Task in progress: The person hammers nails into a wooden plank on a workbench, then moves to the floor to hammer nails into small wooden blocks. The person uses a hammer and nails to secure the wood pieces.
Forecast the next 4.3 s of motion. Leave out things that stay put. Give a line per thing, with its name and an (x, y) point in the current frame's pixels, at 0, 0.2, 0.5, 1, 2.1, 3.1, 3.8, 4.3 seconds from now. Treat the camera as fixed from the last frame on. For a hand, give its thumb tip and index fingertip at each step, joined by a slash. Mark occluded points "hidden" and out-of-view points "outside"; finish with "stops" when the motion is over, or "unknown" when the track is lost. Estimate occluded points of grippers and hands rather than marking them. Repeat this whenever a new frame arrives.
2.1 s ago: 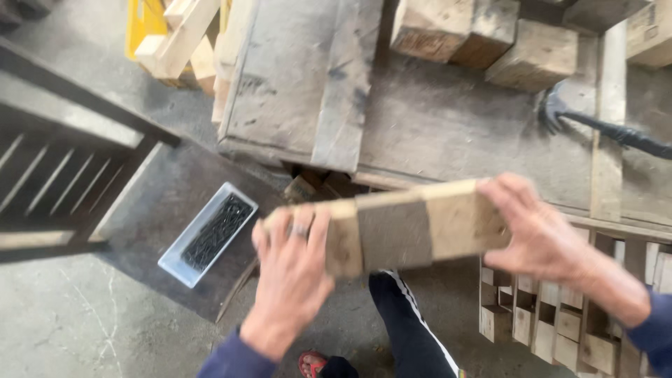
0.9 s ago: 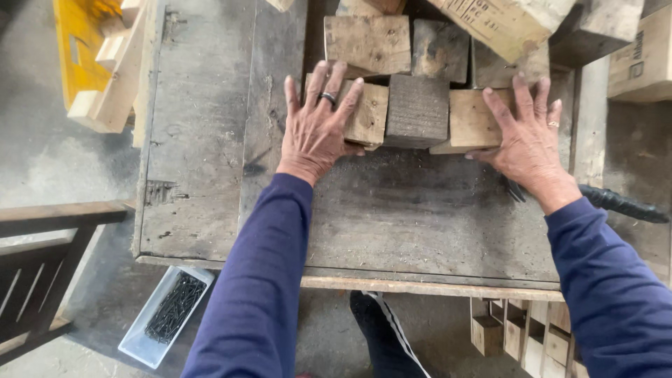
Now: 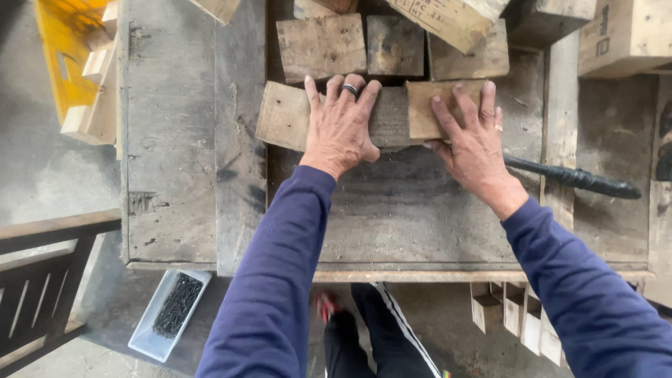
dark grey wooden block: (388, 116) (379, 115) (373, 115) (369, 114) (365, 127) (376, 125) stops
tan wooden block with nail holes: (446, 109) (447, 107) (455, 108) (454, 108) (454, 108) (438, 122) (445, 117) (445, 117)
left hand: (372, 158)/(377, 80) (357, 169)/(345, 65) (321, 162)/(312, 67) (330, 153)/(320, 69) (322, 162)/(313, 88) (359, 174)/(347, 88) (356, 167)/(343, 83) (358, 165)/(345, 77)
right hand: (423, 144)/(430, 95) (421, 150)/(431, 94) (378, 155)/(380, 82) (373, 154)/(368, 84) (374, 172)/(362, 100) (429, 162)/(451, 87) (418, 236)/(435, 202) (415, 231)/(436, 194)

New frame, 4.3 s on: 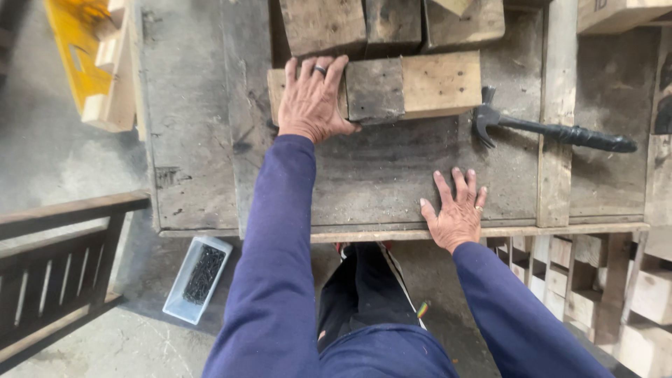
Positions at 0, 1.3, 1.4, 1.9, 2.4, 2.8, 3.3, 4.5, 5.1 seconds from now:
left hand: (360, 136)/(344, 50) (361, 136)/(343, 50) (361, 136)/(343, 51) (358, 137)/(342, 56) (358, 136)/(341, 55) (358, 138)/(342, 54) (356, 137)/(341, 57) (372, 154)/(365, 111) (379, 233)/(363, 198)
right hand: (416, 196)/(435, 160) (416, 197)/(434, 162) (415, 197)/(434, 163) (416, 200)/(434, 166) (416, 199)/(433, 164) (416, 199)/(433, 165) (416, 200)/(433, 166) (419, 200)/(437, 166) (412, 183)/(429, 149)

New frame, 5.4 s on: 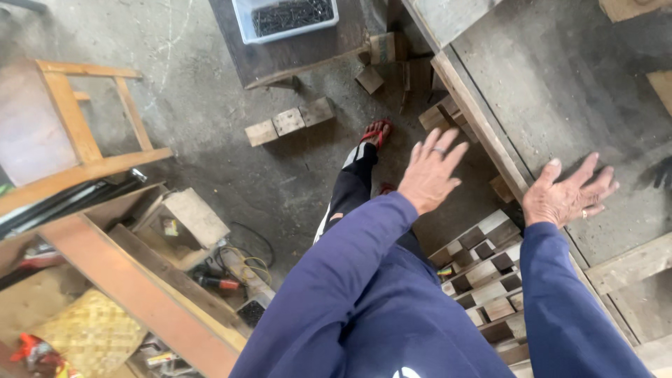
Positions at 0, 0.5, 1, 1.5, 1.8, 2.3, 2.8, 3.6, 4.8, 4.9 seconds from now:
dark grey wooden block: (670, 45) (670, 45) (670, 45) (670, 45) (670, 45) (670, 45) (670, 45) (670, 45) (670, 45) outside
pale beige wooden block: (260, 133) (260, 133) (260, 133) (255, 132) (259, 132) (272, 153) (320, 178) (539, 125) (569, 93) (569, 93)
whitish wooden block with nails: (289, 122) (289, 122) (289, 122) (289, 122) (283, 124) (306, 158) (366, 207) (586, 181) (613, 265) (613, 265)
greyish tan wooden block: (317, 111) (317, 111) (317, 111) (317, 111) (308, 116) (342, 163) (408, 237) (576, 241) (620, 325) (628, 331)
left hand: (457, 185)/(465, 146) (389, 243)/(385, 224) (310, 220)/(303, 202) (264, 155)/(255, 123) (268, 149)/(258, 119) (275, 171)/(276, 144) (306, 197)/(334, 161) (484, 164)/(561, 110) (630, 220)/outside (644, 115)/outside
right hand: (554, 156)/(602, 146) (563, 158)/(610, 150) (396, 171)/(407, 162) (309, 135)/(308, 104) (313, 125)/(298, 93) (343, 175)/(347, 145) (405, 259)/(433, 223) (553, 258)/(636, 246) (620, 350)/outside (625, 349)/outside

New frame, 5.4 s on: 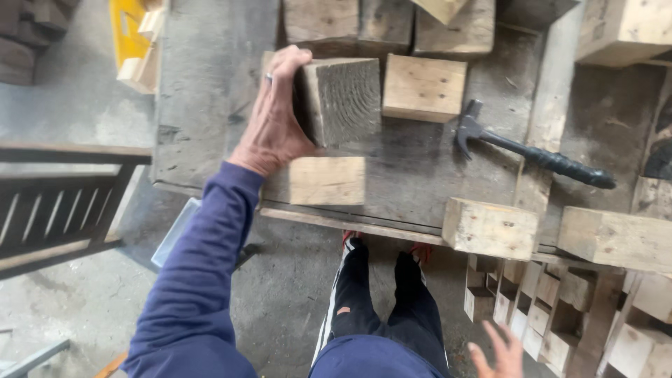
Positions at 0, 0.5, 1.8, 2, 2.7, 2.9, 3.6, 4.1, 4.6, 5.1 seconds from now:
dark grey wooden block: (338, 101) (250, 277) (311, 232) (311, 234) (311, 234) (311, 234) (317, 226) stops
small brown wooden block: (287, 208) (287, 208) (287, 208) (287, 208) (286, 209) (295, 212) (342, 209) (333, 210) (335, 209) (346, 219)
left hand: (335, 145)/(311, 53) (264, 311)/(228, 271) (327, 230)/(308, 208) (301, 213)/(285, 206) (278, 219)/(288, 206) (285, 226)/(298, 205) (327, 238)/(307, 209) (323, 240)/(305, 212) stops
right hand: (464, 332)/(482, 305) (352, 300)/(343, 279) (337, 201)/(335, 192) (340, 201)/(338, 192) (338, 201)/(338, 186) (320, 215)/(321, 187) (341, 225)/(343, 209) (337, 221)/(328, 206) (338, 226)/(339, 200) (347, 233)/(352, 216)

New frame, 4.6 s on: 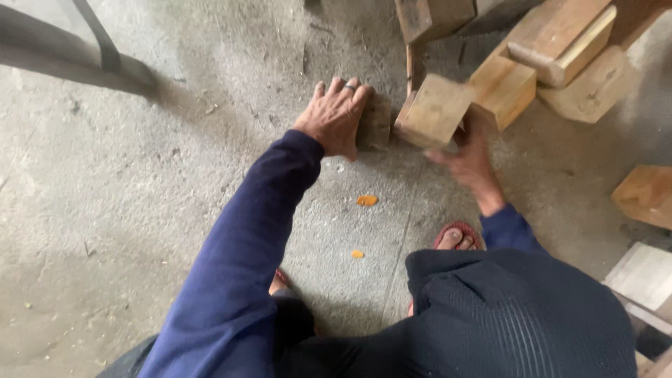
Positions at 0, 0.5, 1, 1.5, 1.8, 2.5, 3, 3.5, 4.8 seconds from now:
dark grey wooden block: (368, 121) (368, 123) (369, 121) (369, 124) (371, 124) (353, 116) hidden hidden (355, 118)
small brown wooden block: (434, 111) (413, 154) (416, 146) (415, 132) (412, 125) (415, 122) (395, 117) stops
left hand: (362, 162)/(380, 74) (360, 163)/(378, 78) (357, 166)/(375, 83) (363, 161)/(374, 76) (367, 164)/(369, 76) (401, 141)/(407, 76) (418, 158)/(427, 57) outside outside
right hand: (418, 153)/(453, 96) (400, 182)/(429, 155) (424, 177)/(442, 121) (383, 160)/(435, 135) (381, 150)/(433, 125) (403, 145)/(431, 102) (415, 143)/(434, 100) outside unknown

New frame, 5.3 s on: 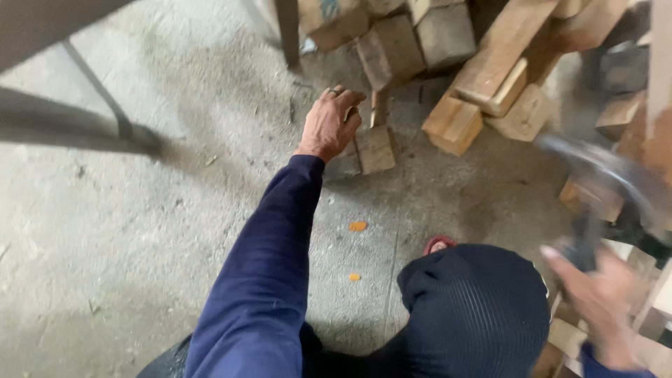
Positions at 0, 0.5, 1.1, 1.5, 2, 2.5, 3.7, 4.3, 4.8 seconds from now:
dark grey wooden block: (340, 160) (314, 146) (264, 151) stops
small brown wooden block: (375, 149) (375, 149) (368, 149) (369, 149) (370, 149) (368, 148) (351, 140) stops
black claw hammer: (590, 210) (421, 196) (565, 201) (476, 149) (457, 148) (415, 187) (496, 176) (495, 172) (572, 211)
left hand: (374, 98)/(373, 77) (342, 170)/(301, 106) (370, 172)/(359, 113) (369, 167)/(358, 110) (366, 156)/(360, 106) (370, 170)/(352, 108) (350, 158)/(354, 109) (350, 152)/(356, 106) (348, 147)/(352, 103)
right hand: (550, 253)/(562, 256) (420, 230)/(424, 232) (509, 208)/(504, 204) (462, 184)/(462, 190) (446, 185)/(454, 193) (417, 214)/(423, 213) (434, 199)/(438, 196) (434, 199)/(441, 205) (497, 213)/(487, 208)

